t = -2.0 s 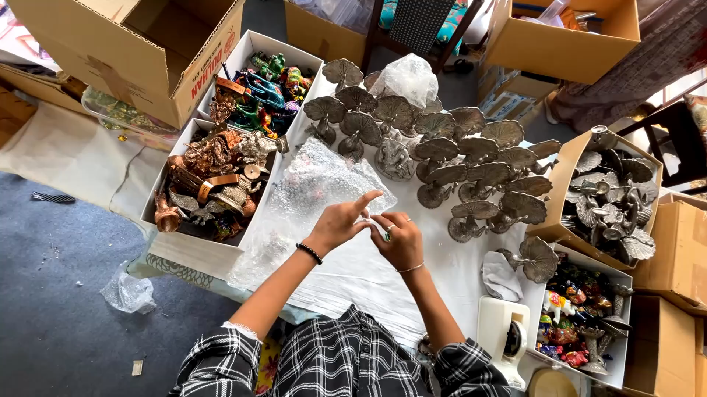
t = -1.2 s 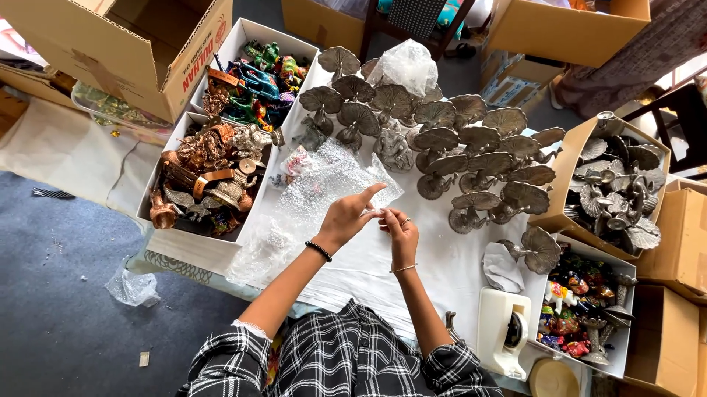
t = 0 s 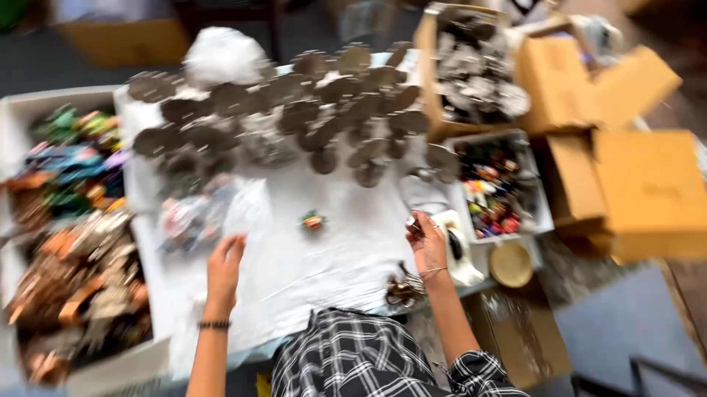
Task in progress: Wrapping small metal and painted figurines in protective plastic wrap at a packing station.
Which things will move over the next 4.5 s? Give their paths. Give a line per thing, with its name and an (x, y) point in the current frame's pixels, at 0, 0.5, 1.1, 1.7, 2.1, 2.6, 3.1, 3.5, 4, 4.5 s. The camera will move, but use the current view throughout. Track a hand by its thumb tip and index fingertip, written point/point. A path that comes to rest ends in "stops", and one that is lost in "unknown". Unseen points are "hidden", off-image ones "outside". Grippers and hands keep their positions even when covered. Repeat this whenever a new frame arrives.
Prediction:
clear bubble wrap sheet: (237, 221) (278, 253) (278, 253) (278, 253) (278, 253) (278, 253) (278, 253) (287, 261) (280, 257) (295, 250)
small bubble-wrapped figurine: hidden (230, 232) (230, 232) (230, 232) (227, 236) (208, 230) (202, 232) stops
left hand: (240, 242)/(245, 238) (321, 285)/(324, 276) (316, 291)/(308, 276) (257, 268)/(243, 260) (246, 231)/(217, 229) (216, 233)/(217, 228) (229, 237)/(229, 250) (274, 236)/(264, 233) (270, 235)/(272, 229) (282, 254)/(282, 252)
right hand: (424, 215)/(416, 215) (580, 261)/(572, 265) (581, 223)/(572, 226) (370, 227)/(364, 225) (332, 286)/(311, 267) (334, 288)/(319, 271) (336, 284)/(329, 270) (302, 223)/(291, 209) (273, 208)/(276, 204) (301, 185)/(304, 191)

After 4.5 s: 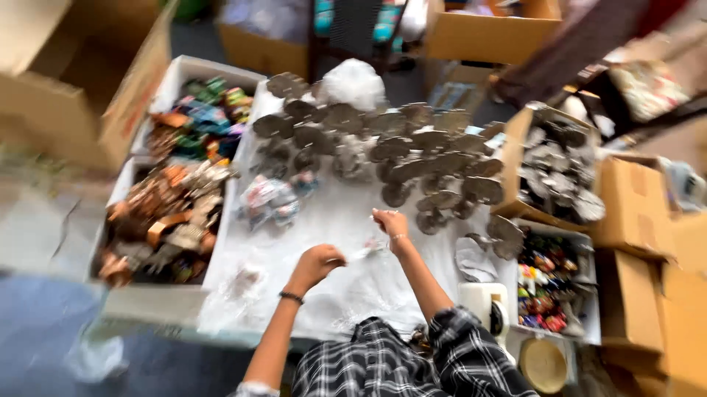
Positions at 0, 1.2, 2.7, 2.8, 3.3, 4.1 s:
clear bubble wrap sheet: (359, 265) (304, 210) (360, 188) (366, 202) (371, 202) (452, 223)
left hand: (342, 265)/(343, 262) (307, 260)/(310, 249) (384, 243)/(384, 241) (381, 234)/(381, 235) (347, 196)/(355, 192) (125, 198)/(136, 198)
right hand: (375, 212)/(375, 219) (645, 352)/(633, 348) (380, 245)/(386, 242) (382, 241)/(387, 243) (391, 254)/(395, 254) (516, 238)/(512, 240)

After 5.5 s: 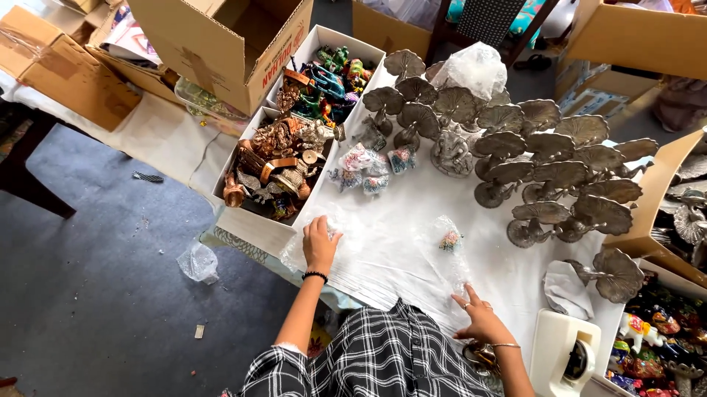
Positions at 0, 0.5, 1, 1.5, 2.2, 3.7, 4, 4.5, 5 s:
small green and orange painted figurine: (450, 239) (450, 239) (450, 239) (450, 239) (450, 239) (473, 270) (455, 258) (439, 252) (399, 231)
clear bubble wrap sheet: (447, 254) (446, 250) (446, 250) (438, 270) (438, 251) (442, 242) (431, 243) (424, 233) (386, 210)
clear bubble wrap piece: (315, 245) (313, 240) (323, 239) (323, 239) (323, 239) (331, 244) (329, 242) (329, 242) (331, 252)
left hand: (340, 232)/(324, 215) (336, 226)/(330, 207) (366, 233)/(361, 210) (412, 277)/(412, 265) (445, 280)/(453, 262) (323, 235)/(320, 230) (328, 219)/(333, 203) (337, 213)/(334, 213) (322, 238)/(330, 216)
right hand: (456, 341)/(450, 295) (450, 325)/(453, 294) (468, 264)/(470, 256) (472, 246)/(476, 235) (473, 264)/(479, 252) (469, 256)/(471, 265) (450, 243)/(451, 249) (432, 234)/(445, 246) (390, 216)/(404, 223)

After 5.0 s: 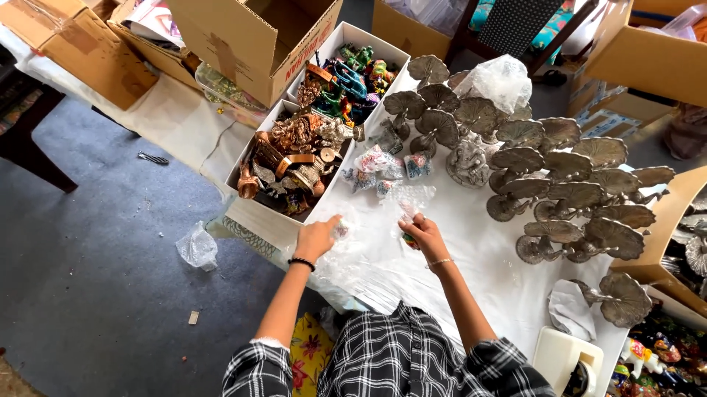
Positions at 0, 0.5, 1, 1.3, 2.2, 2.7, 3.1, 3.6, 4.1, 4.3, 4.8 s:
small green and orange painted figurine: (409, 237) (416, 236) (346, 252) (338, 268) hidden hidden hidden hidden hidden (393, 264) (466, 302)
clear bubble wrap sheet: (398, 215) (393, 221) (349, 236) (352, 240) (361, 254) (309, 273) (334, 255) (320, 262) (277, 329) (340, 287) (435, 257)
clear bubble wrap piece: (337, 251) (338, 251) (312, 263) (317, 266) (317, 275) (293, 279) (324, 260) (312, 250) (323, 261) (338, 255) (338, 255)
left hand: (328, 237)/(338, 215) (340, 235)/(337, 215) (321, 245)/(312, 229) (325, 237)/(317, 216) (318, 265)/(326, 228) (312, 275)/(303, 250) (333, 253)/(326, 232) (330, 264)/(322, 252) (266, 323)/(275, 313) (327, 278)/(335, 259) (444, 287)/(453, 283)
right hand: (402, 222)/(415, 230) (409, 218)/(418, 226) (334, 235)/(327, 229) (327, 254)/(325, 232) (386, 284)/(367, 257) (343, 255)/(331, 226) (362, 239)/(363, 224) (330, 243)/(328, 223) (325, 244)/(325, 225) (385, 237)/(368, 232) (482, 282)/(475, 271)

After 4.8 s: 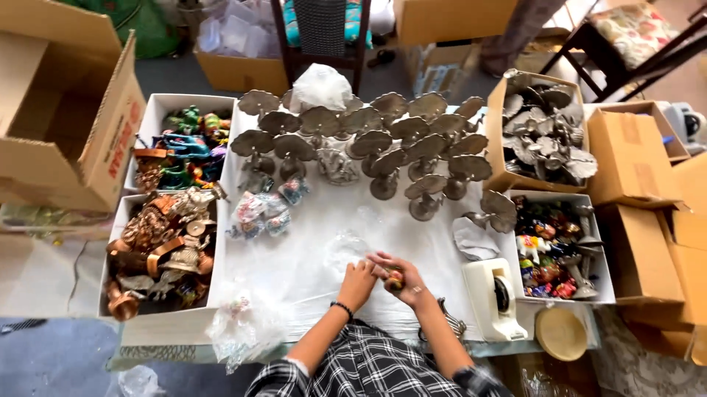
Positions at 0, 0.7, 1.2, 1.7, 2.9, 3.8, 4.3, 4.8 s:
small green and orange painted figurine: (393, 280) (398, 269) (380, 266) hidden hidden hidden (370, 245) (369, 252)
clear bubble wrap sheet: (351, 256) (359, 230) (355, 238) (374, 248) (360, 243) (366, 244) (361, 247) (361, 247)
left hand: (371, 278)/(377, 270) (341, 244)/(333, 244) (339, 249)/(334, 251) (353, 273)/(356, 251) (347, 279)/(338, 283) (345, 287)/(356, 265) (353, 298)/(356, 273) (337, 272)/(352, 262)
right hand: (395, 257)/(386, 250) (402, 251)/(396, 243) (374, 242)/(372, 246) (400, 241)/(405, 246) (353, 237)/(355, 242) (361, 239)/(359, 230) (370, 256)/(364, 238) (392, 273)/(376, 267)

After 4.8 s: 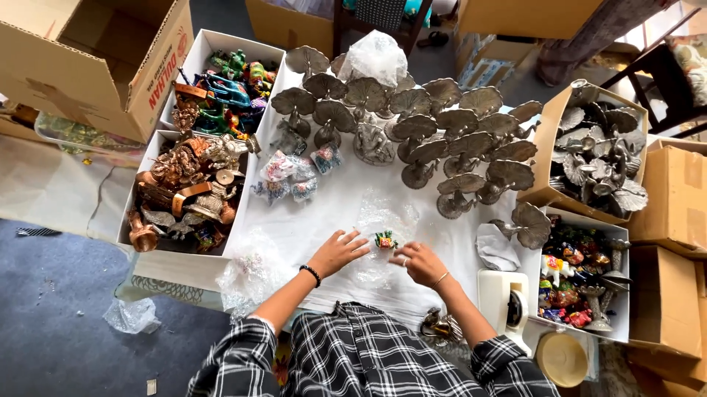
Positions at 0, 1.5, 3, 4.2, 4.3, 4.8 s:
small green and orange painted figurine: (386, 240) (387, 242) (380, 250) (376, 267) (376, 267) (371, 271)
clear bubble wrap sheet: (384, 234) (376, 225) (368, 253) (375, 264) (377, 264) (366, 265)
left hand: (349, 253)/(366, 246) (382, 249)/(380, 232) (351, 272)/(355, 270) (371, 252)/(360, 254) (371, 256)/(362, 251) (369, 246)/(366, 245)
right hand: (404, 265)/(389, 257) (394, 236)/(399, 244) (391, 259)/(390, 264) (392, 258)/(393, 256) (393, 257)/(394, 255) (375, 281)/(368, 258)

